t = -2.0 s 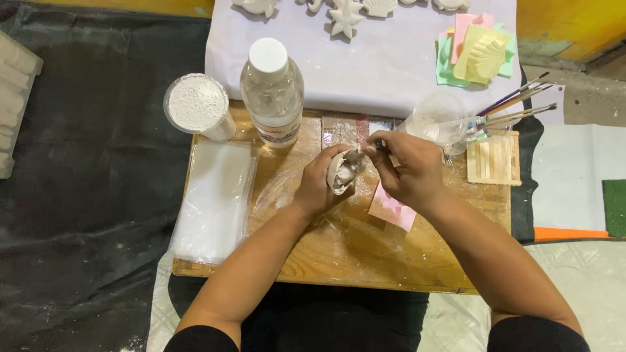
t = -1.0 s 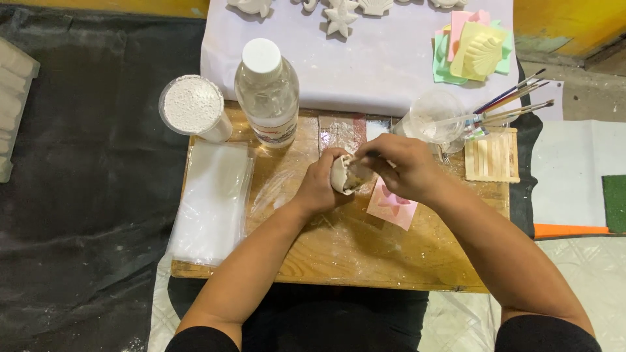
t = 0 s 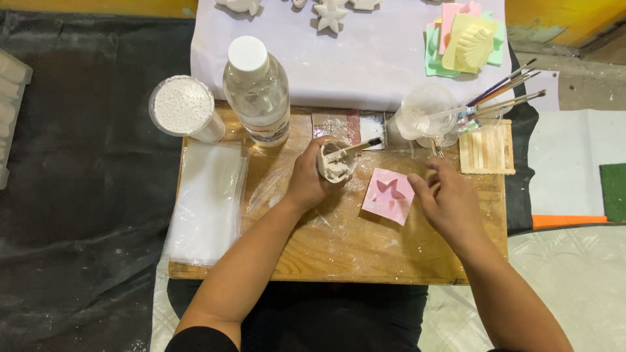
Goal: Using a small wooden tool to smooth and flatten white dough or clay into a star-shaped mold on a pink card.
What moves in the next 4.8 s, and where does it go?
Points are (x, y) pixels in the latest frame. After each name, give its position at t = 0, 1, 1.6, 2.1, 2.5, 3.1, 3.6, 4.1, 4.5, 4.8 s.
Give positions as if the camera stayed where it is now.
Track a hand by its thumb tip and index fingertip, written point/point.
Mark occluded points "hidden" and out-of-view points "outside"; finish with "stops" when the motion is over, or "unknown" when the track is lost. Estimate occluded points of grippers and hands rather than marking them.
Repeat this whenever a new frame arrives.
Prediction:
small wooden stick with dark tip: (354, 149) (349, 140) (358, 162) (367, 153) (362, 166) (369, 144) (362, 158) (359, 158) (361, 158) (358, 162)
pink star-shaped mold: (388, 196) (343, 174) stops
left hand: (351, 176)/(336, 142) (341, 164)/(325, 137) (347, 166)/(334, 142) (334, 155)/(333, 141) (337, 157)/(328, 141) (320, 173)/(324, 128) (306, 132)/(332, 127) (306, 138)/(336, 135) (302, 134)/(328, 135) (297, 137)/(325, 137)
right hand: (410, 177)/(426, 166) (357, 173)/(368, 162) (374, 164)/(370, 164) (391, 172)/(370, 158) (381, 170)/(368, 167) (372, 143)/(368, 138) (365, 163)/(362, 154) (373, 167)/(366, 157) (374, 162)/(373, 160) (368, 167)/(364, 167)

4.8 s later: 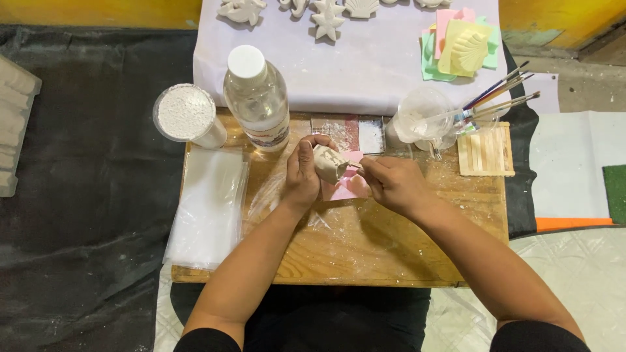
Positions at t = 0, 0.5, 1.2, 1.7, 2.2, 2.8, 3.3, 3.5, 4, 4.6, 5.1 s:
small plastic mixing cup: (330, 163) (333, 162) (341, 161) (343, 164) (343, 169) (345, 156) (347, 157) (346, 156) (344, 156) stops
small wooden stick with dark tip: (356, 165) (359, 164) (364, 158) (364, 161) (364, 163) (367, 163) (368, 162) (367, 163) (364, 175) (359, 189) (353, 192)
left hand: (296, 141)/(324, 140) (307, 133)/(327, 138) (335, 128)/(349, 139) (344, 132)/(353, 146) (349, 140)/(354, 156) (334, 133)/(350, 142) (329, 128)/(356, 144) (326, 129)/(358, 145) (322, 125)/(354, 139) (320, 127)/(356, 138) (312, 125)/(345, 132)
right hand: (366, 170)/(362, 170) (362, 168)/(357, 166) (368, 158)/(365, 159) (370, 161)/(370, 161) (374, 161)/(371, 159) (373, 160)/(371, 162) (376, 162)/(374, 160) (375, 165)/(374, 162) (375, 177)/(375, 180) (363, 200)/(364, 193) (351, 200)/(360, 206)

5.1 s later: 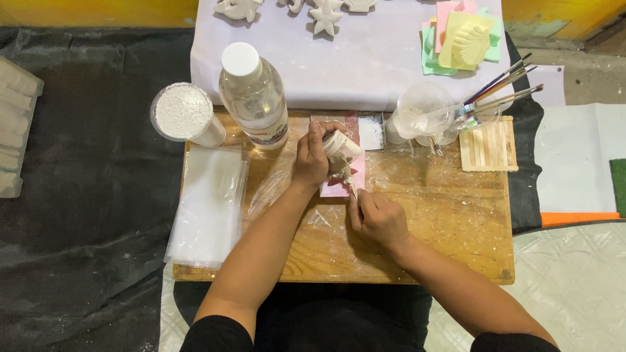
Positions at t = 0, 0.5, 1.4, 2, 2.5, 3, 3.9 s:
small wooden stick with dark tip: (353, 190) (357, 195) (360, 180) (362, 179) (360, 176) (366, 179) (343, 183)
left hand: (310, 122)/(344, 129) (306, 127)/(342, 132) (306, 121)/(341, 134) (302, 122)/(340, 135) (300, 125)/(342, 137) (295, 118)/(338, 130) (330, 128)/(346, 140)
right hand: (351, 197)/(360, 203) (358, 205)/(361, 203) (371, 187)/(366, 195) (376, 188)/(368, 190) (370, 194)/(368, 182) (376, 186)/(367, 180) (347, 195)/(347, 190)

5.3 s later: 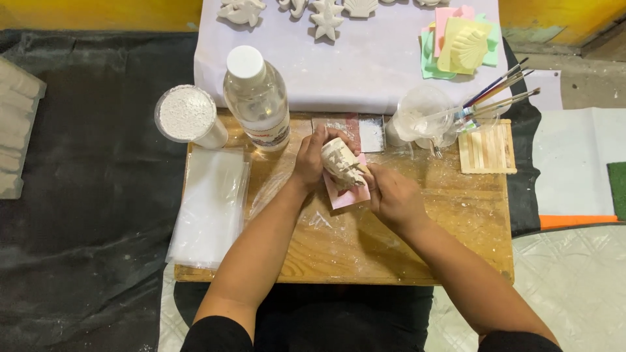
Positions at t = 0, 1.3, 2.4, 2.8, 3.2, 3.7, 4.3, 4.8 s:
small wooden stick with dark tip: (364, 170) (367, 176) (359, 194) (370, 188) (370, 178) (364, 173) (370, 182) (373, 173)
left hand: (322, 124)/(349, 141) (337, 134)/(349, 141) (333, 135)/(347, 142) (330, 136)/(349, 143) (334, 136)/(351, 146) (337, 139)/(347, 146) (336, 137)/(350, 146) (338, 142)/(348, 143)
right hand: (366, 180)/(367, 171) (372, 179)/(368, 177) (362, 207)/(359, 196) (373, 193)/(370, 188) (371, 189)/(375, 180) (367, 169)/(362, 173) (380, 186)/(375, 179) (376, 181)/(380, 174)

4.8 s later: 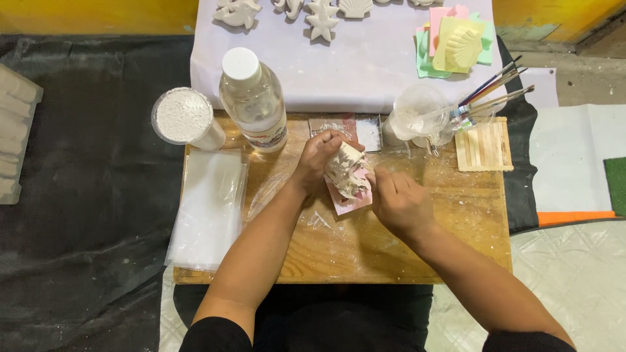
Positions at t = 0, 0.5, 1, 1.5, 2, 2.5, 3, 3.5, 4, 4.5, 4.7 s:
small wooden stick with dark tip: (369, 170) (365, 169) (358, 177) (357, 183) (344, 185) (355, 190) (363, 180) (364, 174) (369, 181) (370, 173) (366, 175)
left hand: (334, 141)/(343, 141) (333, 138)/(343, 141) (332, 139)/(350, 140) (333, 141)/(351, 147) stops
right hand: (371, 179)/(376, 172) (366, 175)/(375, 185) (362, 181)/(363, 186) (359, 189)/(360, 183) (353, 197)/(349, 186) (367, 204)/(356, 188) (366, 181)/(364, 178) (366, 175)/(363, 176) (377, 183)/(374, 187) (373, 185)/(377, 182) (368, 179)/(370, 183)

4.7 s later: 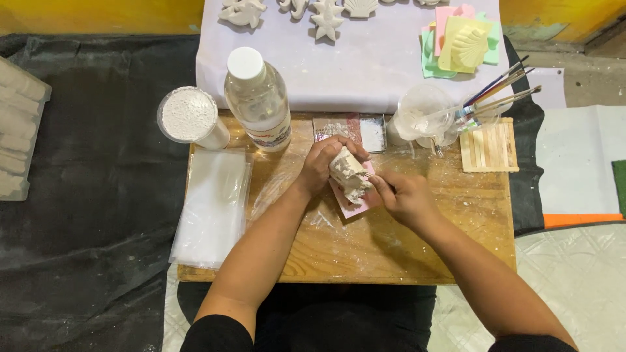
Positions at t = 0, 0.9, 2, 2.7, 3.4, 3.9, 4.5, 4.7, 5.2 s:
small plastic mixing cup: (346, 167) (346, 169) (354, 179) (333, 158) (325, 150) (321, 156) (311, 158) (299, 165) (299, 169)
small wooden stick with dark tip: (371, 177) (385, 190) (365, 208) (389, 204) (385, 198) (383, 196) (384, 196) (375, 192) (375, 189)
left hand: (340, 146)/(354, 153) (341, 145)/(355, 153) (349, 156)/(364, 163) (315, 135)/(337, 139) (302, 137)/(321, 136) (343, 185)/(316, 149) (327, 178)/(297, 155) (323, 178)/(282, 156) (338, 215)/(325, 206)
right hand: (373, 181)/(374, 185) (391, 194)/(386, 190) (367, 222)/(360, 212) (388, 205)/(389, 201) (383, 200)/(386, 198) (382, 201)/(386, 198) (386, 201)/(393, 207) (387, 198)/(393, 214) (391, 193)/(392, 205)

